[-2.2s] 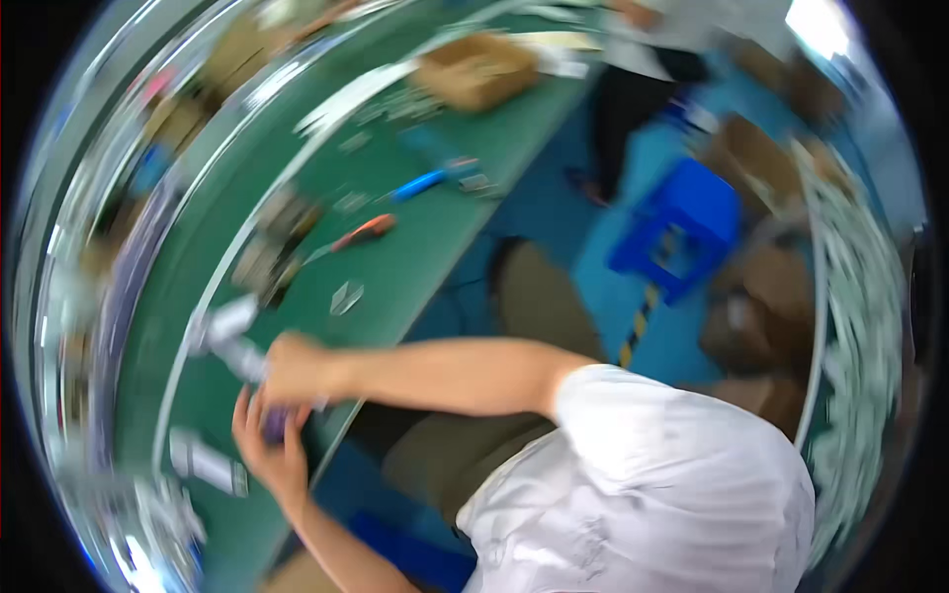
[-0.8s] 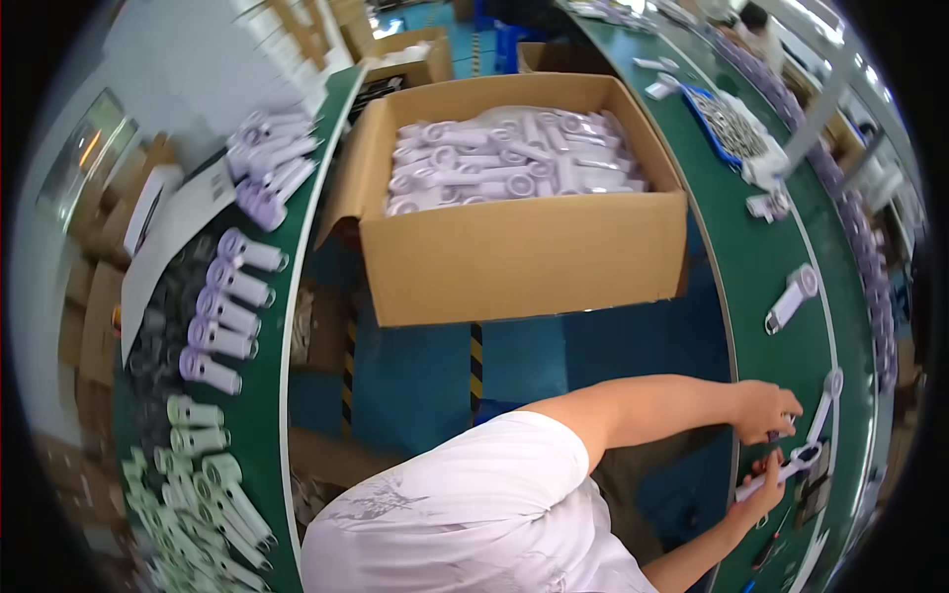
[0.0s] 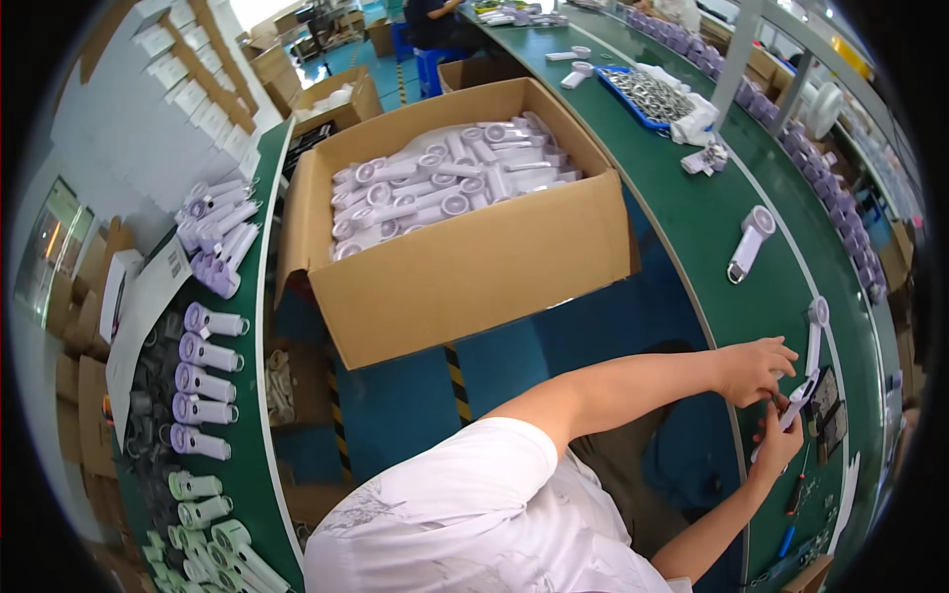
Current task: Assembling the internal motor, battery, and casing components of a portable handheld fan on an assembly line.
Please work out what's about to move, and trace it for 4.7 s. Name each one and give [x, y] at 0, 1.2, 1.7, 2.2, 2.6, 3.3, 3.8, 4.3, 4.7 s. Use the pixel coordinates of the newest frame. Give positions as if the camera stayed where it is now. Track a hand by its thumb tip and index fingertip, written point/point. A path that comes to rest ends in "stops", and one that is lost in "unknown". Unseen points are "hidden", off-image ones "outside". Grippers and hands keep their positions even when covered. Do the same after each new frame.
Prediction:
lavender fan casing half with circuit board: [792, 412] [767, 400] [764, 392] [765, 386] [760, 387] [762, 390] [766, 395] stops
left hand: [762, 403]/[774, 399] [753, 377]/[764, 379] [748, 366]/[788, 323] [748, 376]/[785, 326] [745, 376]/[783, 326] [743, 380]/[779, 337] [745, 380]/[783, 344] stops
right hand: [773, 405]/[780, 399] [754, 408]/[782, 392] [754, 401]/[783, 391] stops

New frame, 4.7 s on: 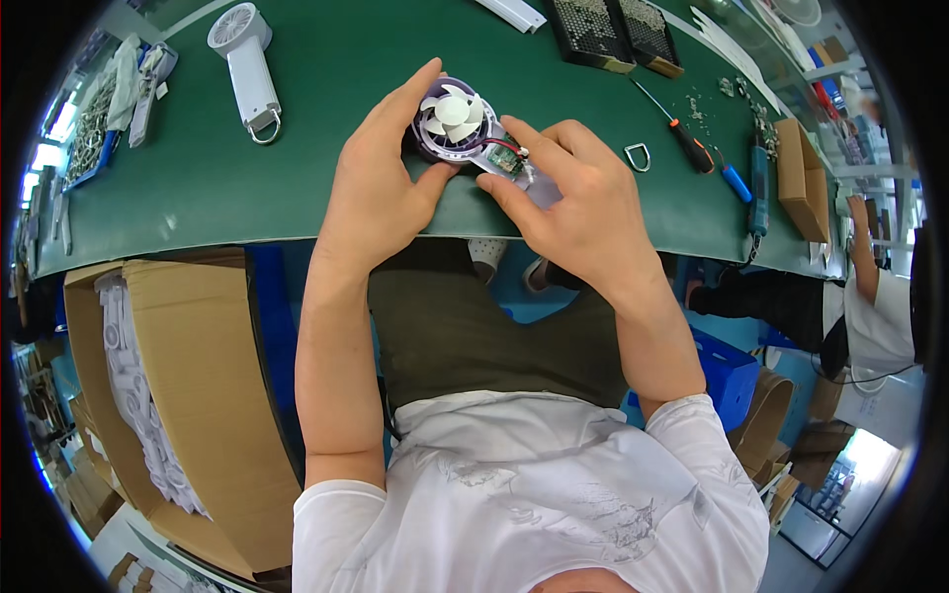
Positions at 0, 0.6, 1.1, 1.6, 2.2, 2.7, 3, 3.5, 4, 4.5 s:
left hand: [451, 164]/[439, 68] [450, 164]/[443, 68] [454, 170]/[444, 72] [452, 170]/[447, 73] [454, 171]/[448, 74] [452, 168]/[448, 71] [453, 168]/[447, 72] [456, 167]/[451, 73] [453, 168]/[449, 75] [459, 186]/[418, 88]
right hand: [495, 185]/[511, 128] [495, 190]/[518, 135] [495, 190]/[520, 137] [501, 190]/[527, 138] [503, 193]/[529, 140] [494, 193]/[522, 140] [485, 195]/[515, 144] [492, 192]/[518, 137] stops

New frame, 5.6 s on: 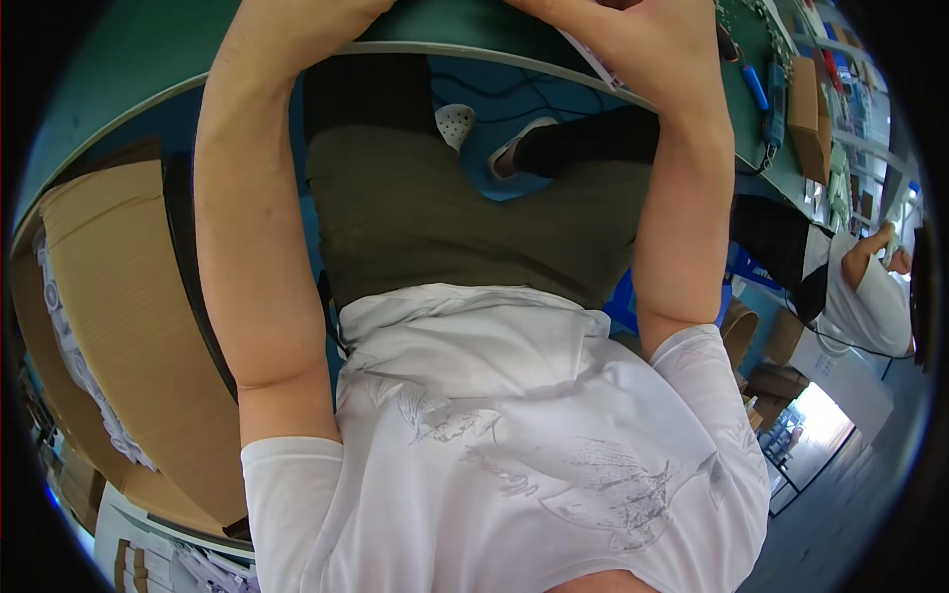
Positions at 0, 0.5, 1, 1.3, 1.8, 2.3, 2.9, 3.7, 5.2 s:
lavender fan casing half with circuit board: [578, 47] outside outside outside outside outside [398, 12] [421, 5] outside
round purple motor housing with white fan blades: hidden outside outside outside outside outside outside [271, 9] outside
left hand: outside outside outside outside outside outside [376, 26]/outside [280, 51]/outside outside
right hand: outside outside [504, 6]/outside [494, 14]/outside [502, 15]/outside [496, 18]/outside [393, 71]/[451, 9] [440, 87]/[454, 21] [562, 5]/outside

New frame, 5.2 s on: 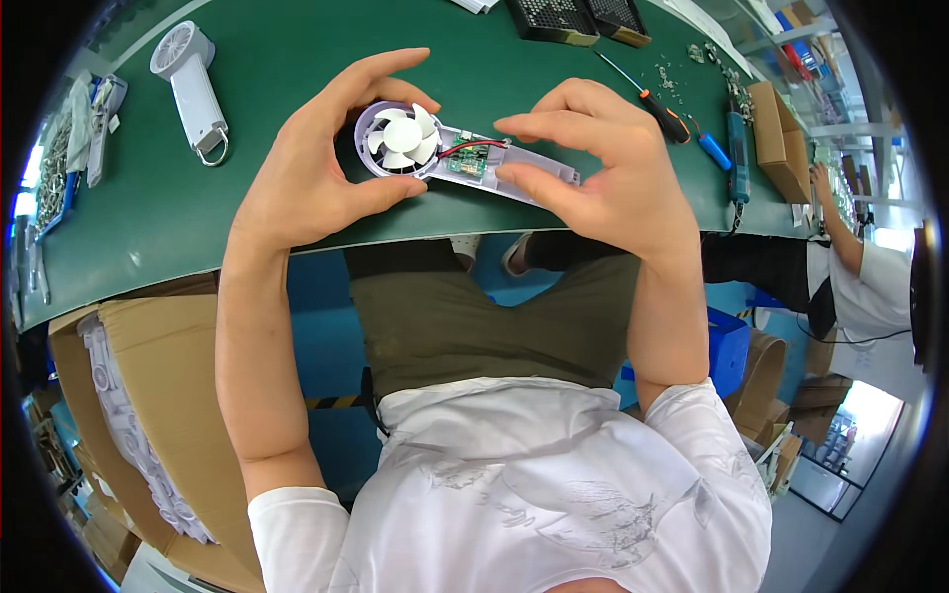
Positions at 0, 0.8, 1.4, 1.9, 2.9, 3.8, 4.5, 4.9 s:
round purple motor housing with white fan blades: [399, 139] [406, 141] [410, 139] [412, 138] [415, 137] [412, 137] [425, 134] [413, 138]
left hand: [406, 186]/[422, 56] [412, 182]/[435, 75] [412, 180]/[435, 79] unknown
right hand: [519, 171]/[513, 134] [512, 153]/[514, 144] [485, 163]/[497, 161] [505, 181]/[493, 156] [488, 151]/[482, 120] [494, 155]/[486, 117] [529, 152]/[519, 130] [521, 158]/[513, 147]

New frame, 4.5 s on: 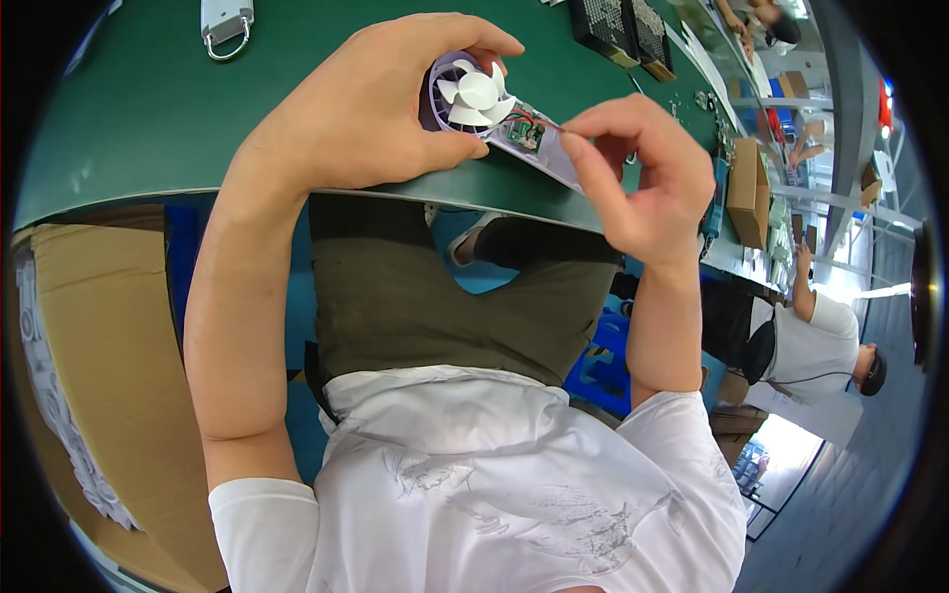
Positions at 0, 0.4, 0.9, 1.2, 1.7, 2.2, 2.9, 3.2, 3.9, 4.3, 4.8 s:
lavender fan casing half with circuit board: [528, 135] [520, 132] [519, 134] [519, 131] [519, 131] [517, 130] [519, 131] [513, 131] [514, 134] [503, 132] [490, 134]
round purple motor housing with white fan blades: [470, 95] [458, 95] [460, 95] [464, 95] [465, 95] [460, 93] [458, 93] [455, 96] [448, 96] [436, 92] [432, 92]
left hand: [447, 132]/[506, 50] [441, 133]/[501, 54] [452, 135]/[501, 57] [441, 132]/[502, 55] [444, 131]/[502, 57] [442, 132]/[499, 54] [454, 139]/[502, 52] [444, 135]/[500, 54] [447, 149]/[497, 54] [434, 148]/[484, 51] [414, 148]/[482, 32]
right hand: [572, 143]/[576, 121] [562, 147]/[564, 134] [546, 141]/[541, 135] [539, 141]/[539, 136] [541, 151]/[544, 136] [535, 152]/[531, 118] [537, 148]/[525, 104] [533, 151]/[511, 99] [525, 199]/[542, 115] [510, 179]/[528, 120] [498, 184]/[512, 127]

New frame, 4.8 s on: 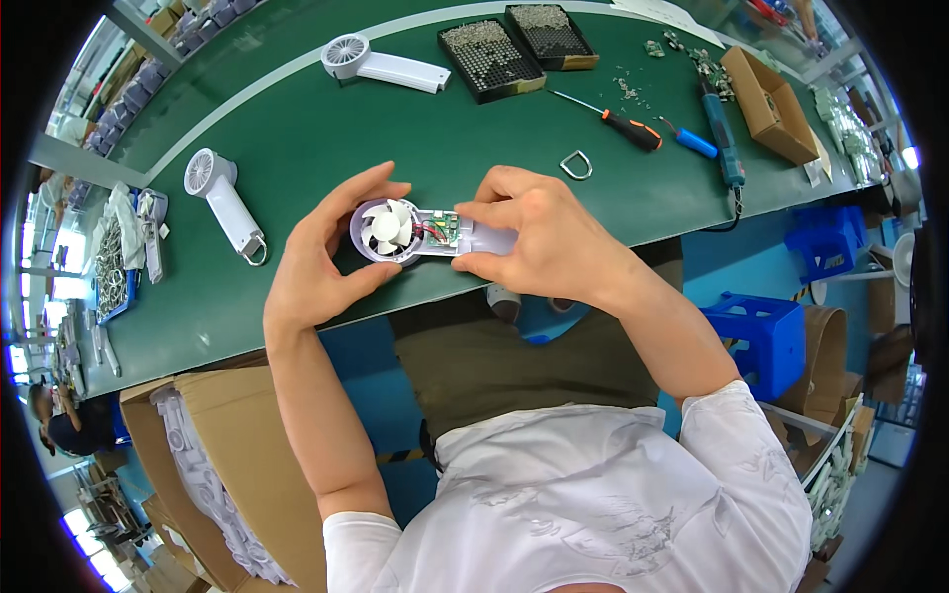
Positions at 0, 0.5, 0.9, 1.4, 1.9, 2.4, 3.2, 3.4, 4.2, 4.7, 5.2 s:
lavender fan casing half with circuit board: [443, 233] [443, 231] [429, 242] [430, 263] [451, 286] [441, 296] [439, 291] [443, 292] [450, 290] [463, 280] [467, 277]
round purple motor housing with white fan blades: [384, 230] [382, 228] [374, 234] [381, 238] [393, 263] [385, 275] [387, 267] [388, 265] [392, 261] [408, 248] [416, 244]
blue cylindrical battery with wire lead: [697, 144] [697, 144] [697, 144] [697, 144] [697, 144] [697, 144] [697, 144] [697, 144] [648, 179] [486, 305] [483, 308]
left hand: [396, 271]/[390, 167] [389, 267]/[405, 156] [378, 276]/[381, 162] [401, 318]/[444, 295] [424, 316]/[467, 280] [421, 322]/[459, 278] [437, 324]/[463, 283] [441, 318]/[480, 273] [449, 314]/[492, 278] [461, 312]/[498, 272] [469, 313]/[502, 274]
right hand: [473, 264]/[461, 215] [470, 263]/[468, 217] [451, 274]/[452, 231] [445, 305]/[459, 268] [476, 318]/[480, 276] [473, 331]/[481, 280] [473, 356]/[482, 281] [546, 255]/[545, 204] [645, 170]/[643, 129] [483, 318]/[478, 275] [489, 314]/[470, 280]

